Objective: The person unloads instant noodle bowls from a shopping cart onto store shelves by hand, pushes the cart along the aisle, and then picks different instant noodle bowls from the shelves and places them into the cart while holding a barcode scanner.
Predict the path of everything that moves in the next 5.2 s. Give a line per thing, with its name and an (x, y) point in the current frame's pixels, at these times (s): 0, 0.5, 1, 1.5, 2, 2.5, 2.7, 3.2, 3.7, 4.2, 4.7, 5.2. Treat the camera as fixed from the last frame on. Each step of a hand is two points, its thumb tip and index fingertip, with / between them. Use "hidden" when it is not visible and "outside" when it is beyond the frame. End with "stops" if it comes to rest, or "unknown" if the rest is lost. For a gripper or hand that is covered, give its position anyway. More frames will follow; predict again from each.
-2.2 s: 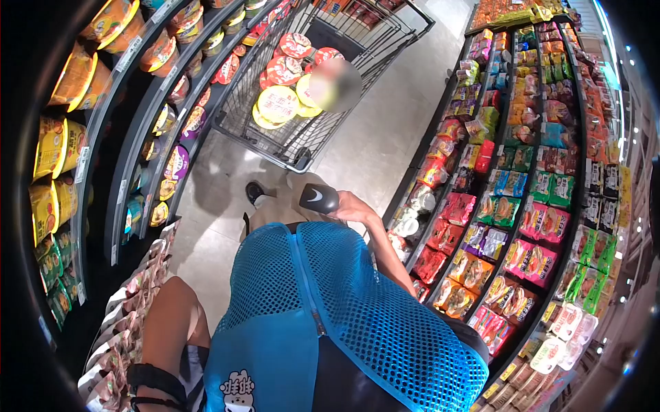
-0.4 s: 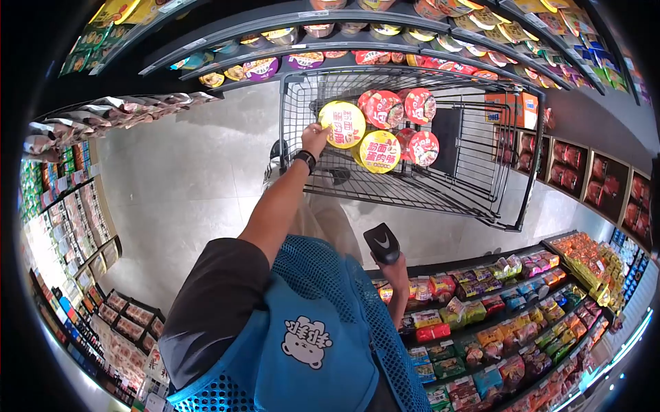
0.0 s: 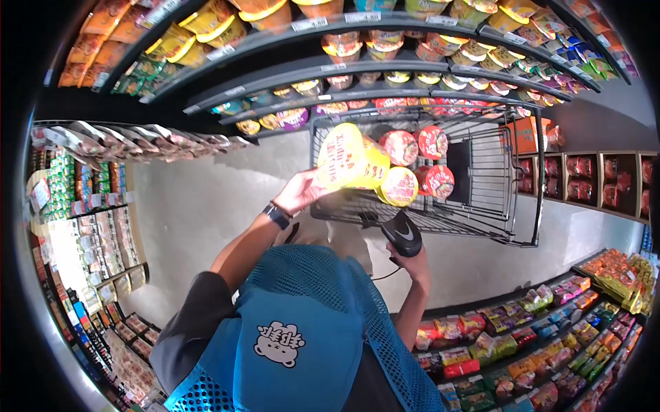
black barcode scanner: (402, 235) (306, 187) (254, 172) (259, 183) (265, 194) (300, 239) (325, 269) (368, 278) (342, 224) (247, 171) (234, 159) (233, 167)
yellow noodle bowl: (351, 158) (245, 125) (179, 108) (186, 97) stops
yellow noodle bowl: (364, 163) (364, 163) (364, 163) (364, 163) (364, 163) (364, 163) (364, 163) (361, 164) (328, 151) (224, 115) (185, 106) (184, 98)
left hand: (321, 169)/(332, 166) (228, 147)/(237, 141) (176, 116)/(179, 117) (181, 96)/(183, 97) (189, 101)/(193, 100) (313, 157)/(318, 154) (356, 155)/(356, 148) (351, 160)/(345, 161) (293, 149)/(304, 150) (200, 133)/(205, 129) (171, 119)/(173, 119) (169, 98)/(171, 99)
right hand: (386, 249)/(393, 237) (297, 202)/(304, 186) (245, 185)/(252, 180) (249, 193)/(254, 191) (255, 205)/(260, 202) (288, 249)/(296, 244) (314, 276)/(324, 272) (361, 285)/(368, 282) (321, 233)/(334, 225) (238, 185)/(246, 176) (230, 175)/(235, 169) (225, 183)/(233, 174)

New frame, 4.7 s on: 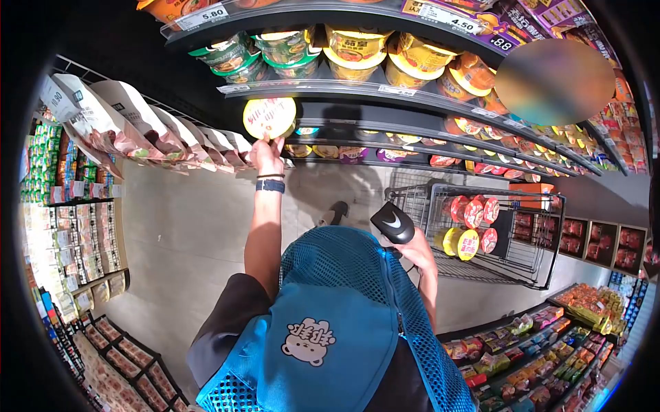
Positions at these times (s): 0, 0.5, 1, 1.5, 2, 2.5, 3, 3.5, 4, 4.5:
black barcode scanner: (393, 224) (392, 233) (402, 245) (442, 307) (463, 321) (489, 284) (419, 258) (396, 251) (398, 251) (445, 279)
yellow noodle bowl: (270, 116) (260, 101) stops
yellow noodle bowl: (467, 244) (467, 244) (467, 244) (467, 244) (466, 247) (473, 231) (366, 161) (309, 102) (312, 104) (315, 106)
left hand: (265, 132)/(265, 132) (258, 99)/(259, 102) (292, 117)/(296, 120) (462, 247)/(457, 248) (456, 240)/(454, 241) (451, 231)/(453, 226) (342, 176)/(347, 171) (296, 105)/(292, 100) (301, 110)/(299, 110) (461, 252)/(461, 250)
right hand: (391, 242)/(393, 235) (385, 249)/(389, 239) (399, 262)/(401, 252) (437, 318)/(438, 312) (458, 327)/(459, 324) (480, 296)/(483, 284) (420, 277)/(420, 261) (390, 267)/(394, 256) (396, 268)/(398, 258) (441, 291)/(443, 283)

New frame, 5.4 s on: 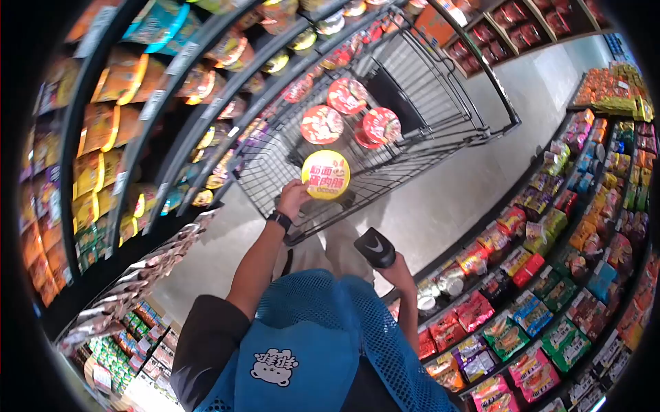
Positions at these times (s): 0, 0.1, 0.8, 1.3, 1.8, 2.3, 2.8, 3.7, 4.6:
black barcode scanner: (375, 248) (368, 239) (255, 247) (235, 244) (208, 244) (221, 242) (236, 241) (284, 251) (413, 171)
yellow noodle bowl: (325, 174) (307, 183) (163, 201) (134, 214) (135, 214) (135, 219) (133, 225) hidden hidden
left hand: (306, 182)/(308, 182) (285, 196)/(291, 191) (166, 222)/(166, 215) (131, 223)/(134, 222) (128, 217)/(129, 217) (125, 231)/(132, 227) (122, 237)/(125, 237) (252, 189)/(247, 179) (256, 177)/(244, 164)
right hand: (370, 264)/(374, 250) (361, 259)/(364, 239) (261, 260)/(257, 242) (240, 257)/(240, 250) (214, 258)/(214, 249) (228, 255)/(229, 247) (244, 253)/(246, 244) (290, 267)/(288, 251) (402, 183)/(406, 177)

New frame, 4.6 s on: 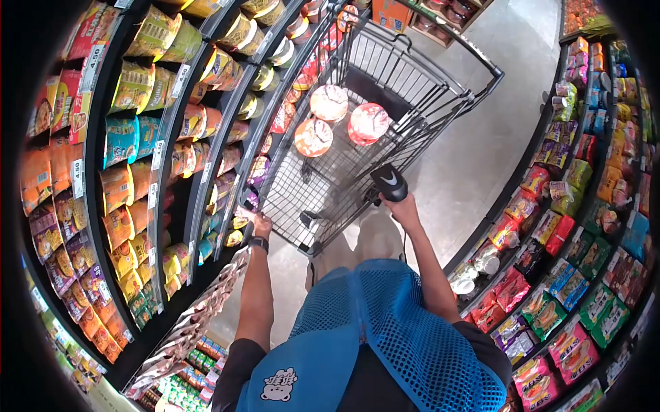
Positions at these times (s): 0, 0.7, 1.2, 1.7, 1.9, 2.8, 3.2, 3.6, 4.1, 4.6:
black barcode scanner: (390, 182) (404, 183) (394, 265) (385, 250) (370, 247) (255, 273) (245, 283) (249, 277) (288, 252) (407, 233)
wire shopping cart: (356, 134) (353, 119) (347, 98) stops
red noodle bowl: (313, 137) (313, 137) (321, 100) (311, 121) (273, 180) (182, 254) (180, 239) stops
red noodle bowl: (369, 122) (369, 122) (369, 122) (369, 122) (369, 122) (369, 122) (369, 122) (369, 122) (369, 122) (368, 87)
left hand: (265, 217)/(251, 209) (279, 193)/(260, 173) (315, 106)/(311, 113) (295, 140)/(300, 138) (254, 212)/(261, 199) (188, 264)/(190, 266) (177, 243)/(178, 243) (182, 243)/(184, 242) (260, 221)/(263, 221) (361, 100)/(359, 94)
right hand: (381, 198)/(385, 189) (392, 192)/(396, 192) (380, 270)/(392, 266) (378, 262)/(384, 253) (358, 266)/(363, 242) (266, 285)/(262, 275) (254, 292)/(250, 285) (257, 286)/(255, 282) (298, 265)/(295, 250) (403, 246)/(406, 233)

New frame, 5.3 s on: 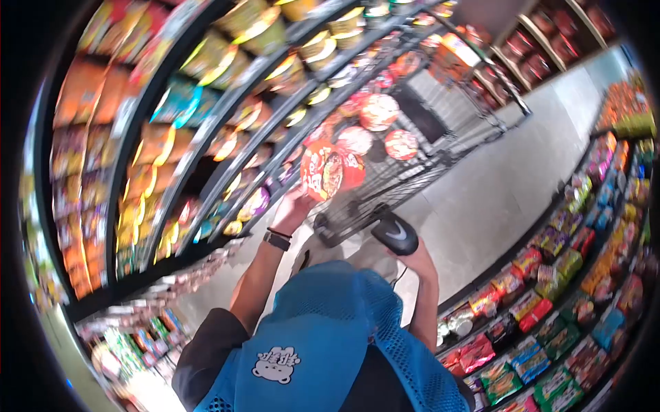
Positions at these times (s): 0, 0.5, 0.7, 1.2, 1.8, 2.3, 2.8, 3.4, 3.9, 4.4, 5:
black barcode scanner: (395, 234) (257, 256) (245, 268) (247, 263) (339, 228) (353, 240) (375, 246) (413, 279) (369, 266) (252, 269) (260, 272)
wire shopping cart: (397, 139) (397, 139) (397, 139) (397, 139) (397, 139) (388, 157) (406, 166) stops
red noodle bowl: (330, 170) (195, 233) (178, 232) (181, 216) stops
red noodle bowl: (354, 141) (354, 141) (354, 141) (354, 141) (354, 141) (354, 141) (354, 141) (372, 147) (302, 208) (197, 209) (198, 190)
left hand: (304, 184)/(313, 177) (201, 250)/(203, 243) (184, 246)/(186, 243) (174, 220)/(175, 220) (264, 215)/(267, 208) (298, 203)/(286, 187) (330, 196)/(328, 179) (364, 157)/(364, 158) (284, 221)/(296, 214) (201, 222)/(203, 219) (195, 192)/(199, 193)
right hand: (385, 249)/(388, 233) (264, 270)/(263, 257) (251, 279)/(250, 266) (251, 278)/(251, 263) (343, 240)/(346, 230) (364, 253)/(363, 240) (384, 258)/(382, 241) (407, 287)/(411, 280) (351, 279)/(357, 268) (252, 281)/(254, 271) (260, 286)/(264, 277)

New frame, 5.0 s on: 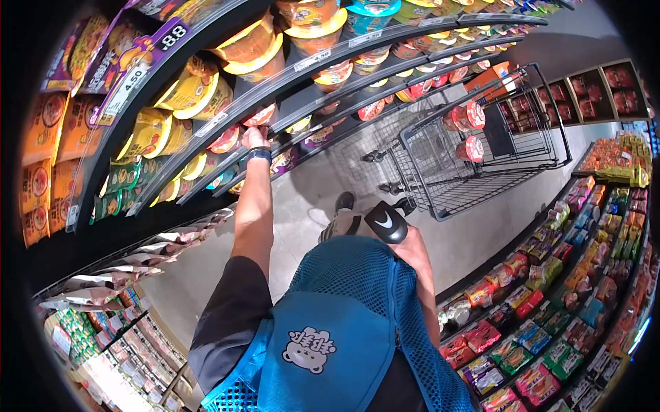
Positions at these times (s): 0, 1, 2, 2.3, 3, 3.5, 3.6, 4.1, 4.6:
black barcode scanner: (386, 222) (489, 251) (444, 219) (384, 221) (364, 210) (379, 206) (385, 204) (458, 212) (491, 213)
red noodle bowl: (259, 115) hidden (325, 90) hidden hidden hidden hidden hidden hidden
red noodle bowl: (471, 149) (475, 149) (420, 144) (286, 119) (276, 102) (268, 107) (280, 102) stops
left hand: (251, 118)/(253, 121) (465, 150)/(461, 153) (387, 163)/(386, 159) (269, 151)/(270, 147) (239, 122)/(246, 121) (251, 129)/(254, 129) (257, 128)/(261, 130) (473, 131)/(471, 132) (467, 121)/(463, 121)
right hand: (383, 241)/(387, 230) (486, 251)/(486, 250) (444, 232)/(441, 215) (390, 232)/(381, 219) (367, 220)/(364, 208) (383, 217)/(379, 205) (391, 216)/(387, 205) (466, 222)/(458, 212) (495, 222)/(491, 213)

